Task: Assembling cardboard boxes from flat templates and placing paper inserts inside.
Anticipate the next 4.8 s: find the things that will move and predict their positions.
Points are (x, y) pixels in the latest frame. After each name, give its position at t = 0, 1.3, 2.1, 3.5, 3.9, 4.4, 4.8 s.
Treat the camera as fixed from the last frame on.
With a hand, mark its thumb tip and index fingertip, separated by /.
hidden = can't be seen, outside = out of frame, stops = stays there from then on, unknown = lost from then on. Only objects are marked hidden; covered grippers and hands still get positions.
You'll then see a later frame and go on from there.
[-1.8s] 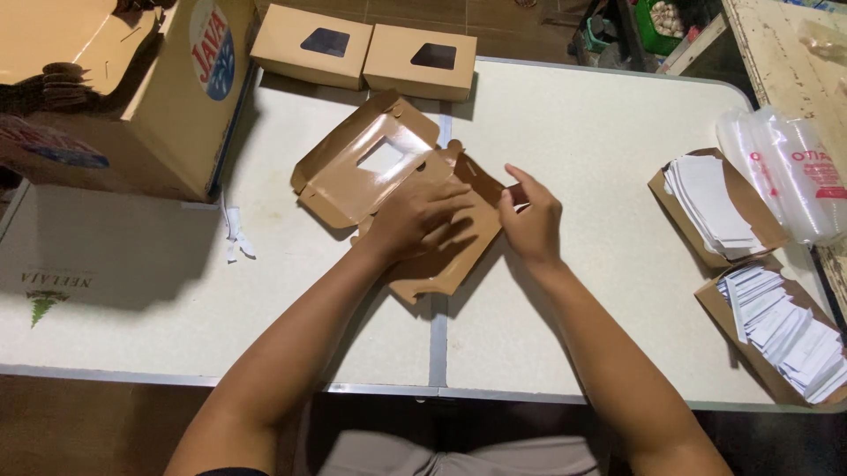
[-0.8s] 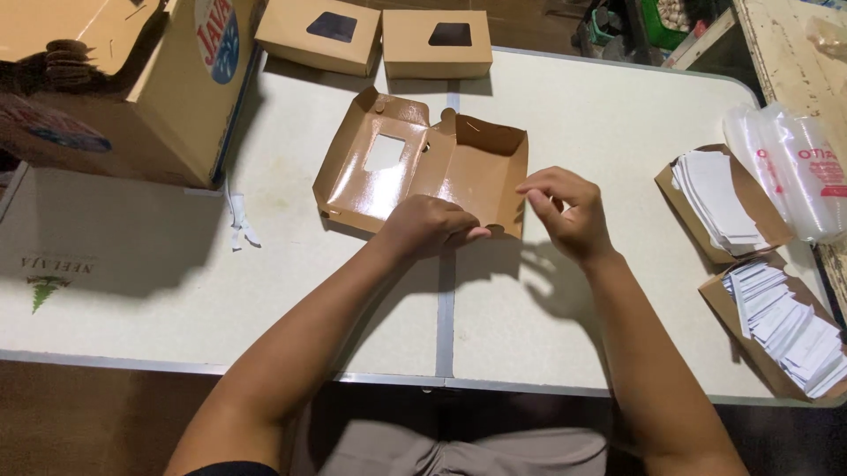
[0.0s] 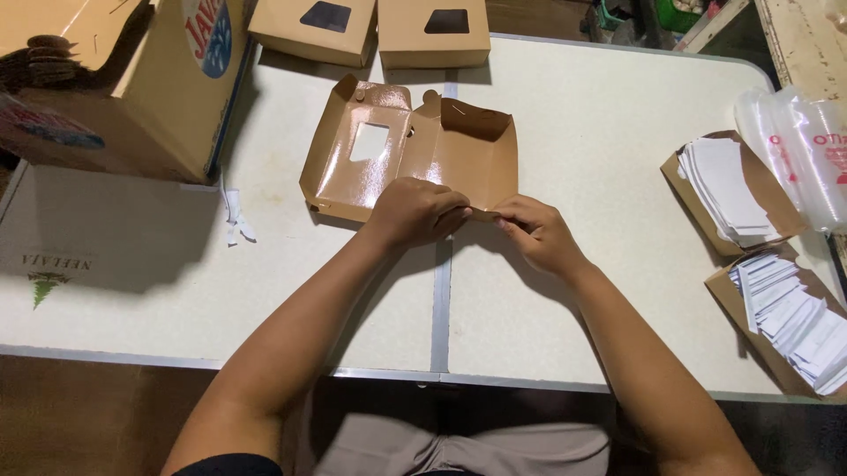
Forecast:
brown cardboard box with window: (410, 153) (415, 164) (412, 164) (483, 152) (507, 130) (501, 137) (538, 158)
left hand: (464, 210)/(464, 207) (476, 209)/(479, 207) (478, 205)/(484, 199) (478, 204)/(492, 187) (458, 173)/(411, 134) (465, 183)/(475, 204) (473, 203)/(482, 154)
right hand: (497, 220)/(485, 216) (486, 224)/(488, 217) (495, 216)/(503, 199) (506, 211)/(511, 215) (525, 198)/(520, 200) (499, 214)/(494, 216) (496, 212)/(491, 219)

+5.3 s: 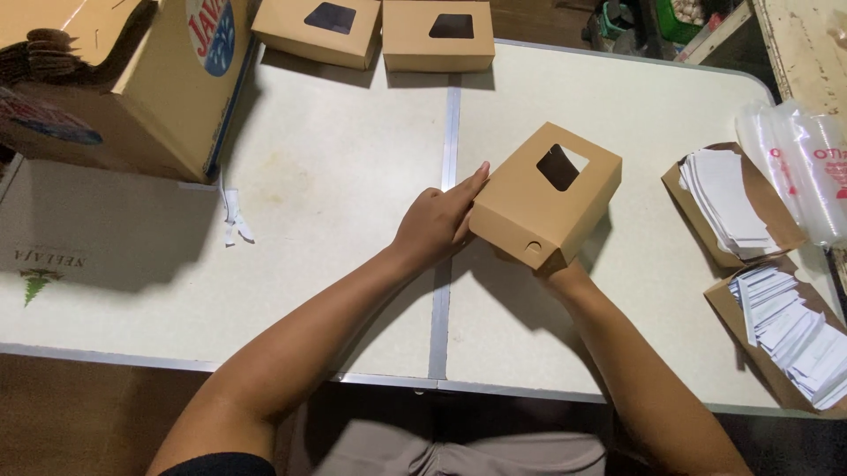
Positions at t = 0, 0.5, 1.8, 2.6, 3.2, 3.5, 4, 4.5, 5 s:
brown cardboard box with window: (545, 194) (548, 192) (447, 138) (471, 169) (454, 148) (453, 147) (454, 149) (462, 149) (474, 152)
left hand: (474, 209)/(486, 163) (473, 215)/(485, 175) (377, 123)/(396, 130) (427, 142)/(397, 171) (496, 234)/(475, 210) (490, 227)/(478, 215) (489, 227)/(479, 219) (492, 232)/(476, 225) (492, 242)/(480, 229)
right hand: (500, 219)/(507, 206) (502, 224)/(506, 209) (566, 185)/(559, 167) (537, 191)/(533, 177) (499, 217)/(502, 196) (498, 220)/(504, 194) (499, 220)/(507, 194) (499, 221)/(504, 207) (497, 223)/(511, 204)

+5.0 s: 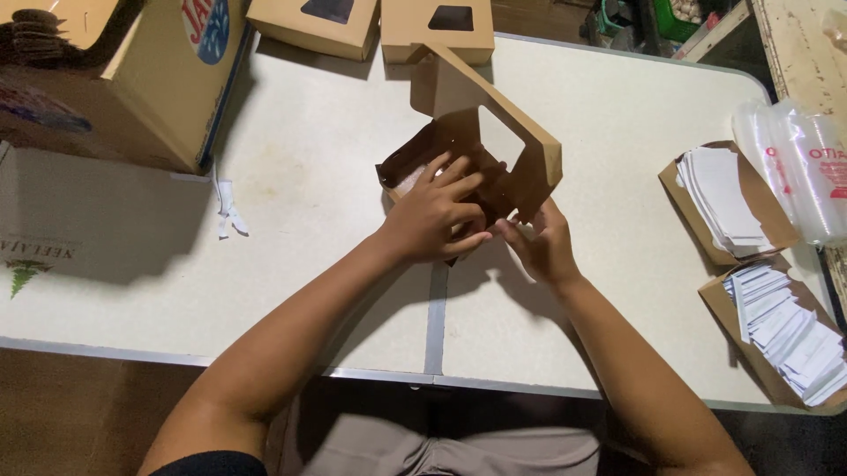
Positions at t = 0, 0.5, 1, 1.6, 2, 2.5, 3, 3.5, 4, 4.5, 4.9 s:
brown cardboard box with window: (472, 145) (500, 149) (494, 147) (435, 163) (431, 171) (433, 175) (434, 179) (437, 170) (443, 180) (446, 177) (496, 181)
left hand: (490, 237)/(477, 223) (487, 257)/(492, 231) (483, 230)/(479, 236) (498, 220)/(476, 210) (494, 216)/(493, 221) (494, 217)/(496, 226) (495, 228)/(497, 230) (497, 223)/(502, 222) (506, 246)/(508, 220) (504, 255)/(513, 216) (438, 175)/(442, 164)
right hand: (495, 217)/(509, 198) (549, 196)/(549, 211) (544, 192)/(553, 178) (517, 206)/(519, 203) (515, 215)/(517, 211) (512, 218)/(522, 218) (508, 220)/(519, 224) (512, 225)/(519, 217) (508, 224)/(535, 199) (509, 217)/(517, 199) (572, 194)/(580, 178)

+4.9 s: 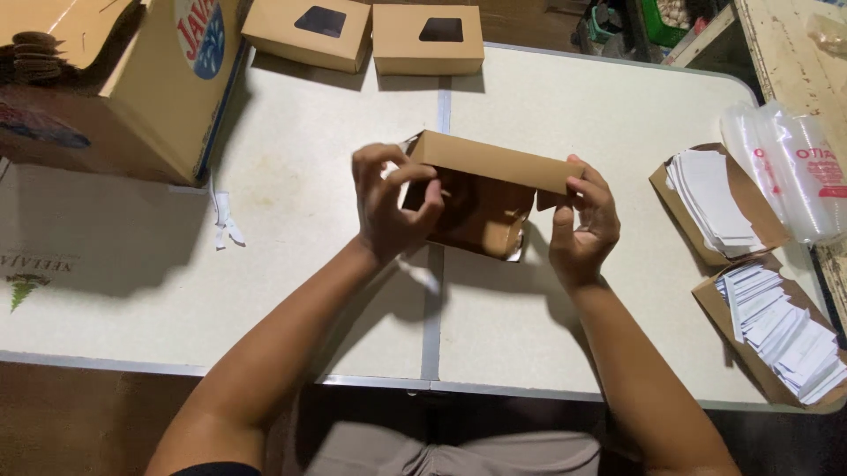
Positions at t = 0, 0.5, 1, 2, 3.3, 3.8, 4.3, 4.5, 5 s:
brown cardboard box with window: (487, 188) (499, 192) (533, 201) (537, 195) (539, 198) (540, 197) (545, 194) (544, 192) (540, 189)
left hand: (431, 182)/(433, 172) (437, 172)/(434, 166) (478, 212)/(481, 209) (486, 225)/(487, 218) (488, 228)/(490, 223) (492, 226)/(500, 224) (497, 234)/(505, 227) (496, 239)/(509, 225) (482, 228)/(497, 188)
right hand: (562, 199)/(569, 183) (553, 205)/(566, 198) (493, 230)/(505, 240) (502, 227)/(505, 241) (497, 229)/(496, 229) (496, 234)/(502, 220) (503, 225)/(510, 222) (506, 225)/(515, 227) (505, 219)/(512, 231)

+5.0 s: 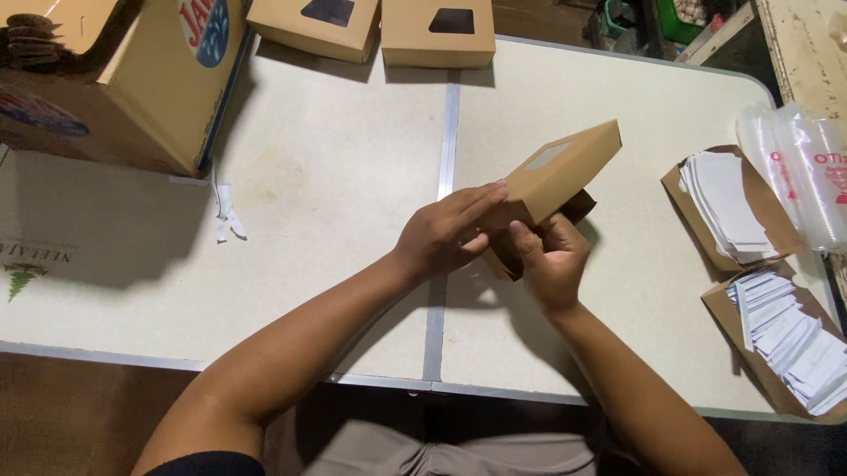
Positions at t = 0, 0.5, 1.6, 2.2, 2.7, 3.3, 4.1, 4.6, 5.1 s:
brown cardboard box with window: (549, 189) (506, 166) (491, 183) (495, 182) (489, 168) (472, 166) (464, 168) stops
white paper liner sheet: hidden hidden (716, 184) (721, 160) (472, 215) (464, 230) (473, 228) stops
small white paper strip: hidden hidden hidden hidden hidden hidden (823, 357) (841, 384) outside
left hand: (488, 227)/(506, 187) (467, 198)/(423, 127) (445, 186)/(409, 124) (447, 185)/(412, 123) (439, 176)/(407, 110) (429, 172)/(401, 107) (422, 171)/(396, 109) stops
right hand: (513, 219)/(520, 230) (469, 253)/(484, 233) (694, 200)/(715, 182) (735, 175)/(790, 166) (499, 226)/(494, 228) (488, 244)/(489, 235) (822, 338)/(827, 352) (834, 373)/(844, 377) outside

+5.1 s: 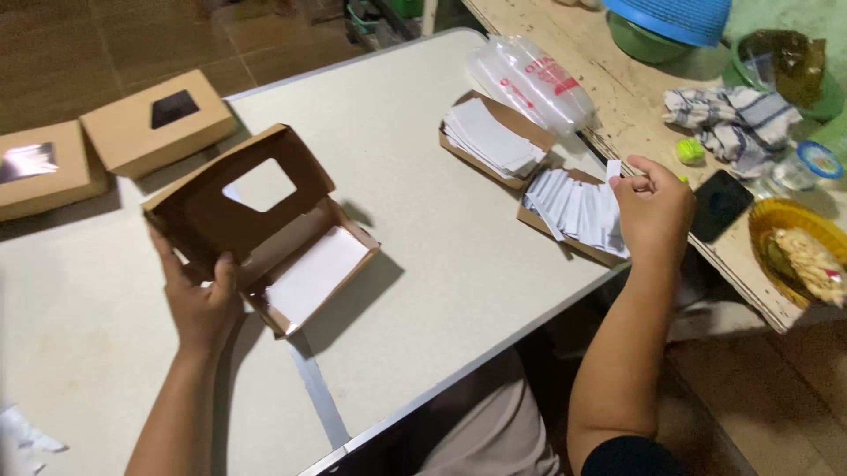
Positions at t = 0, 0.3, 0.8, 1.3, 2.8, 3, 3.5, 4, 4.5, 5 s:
brown cardboard box with window: (265, 231) (266, 230) (279, 226) (260, 224) (261, 229) (267, 229) (286, 212) (286, 213) (302, 214) (309, 211)
small white paper strip: (614, 172) (405, 198) (306, 298) (303, 280) hidden hidden hidden hidden hidden hidden
left hand: (223, 258)/(150, 225) (228, 261)/(145, 223) (231, 258)/(159, 217) (214, 254)/(137, 217) (205, 263)/(189, 217) (218, 265)/(195, 213) (246, 267)/(224, 235) (243, 260)/(242, 251) (260, 271)/(261, 264) (265, 267)/(265, 264)
right hand: (615, 183)/(626, 162) (405, 205)/(396, 199) (300, 296)/(314, 295) (318, 232)/(325, 206) (334, 236)/(319, 193) (329, 245)/(311, 213) (320, 248)/(290, 216) (322, 252)/(292, 220) (315, 259)/(293, 225) (307, 260)/(290, 229)

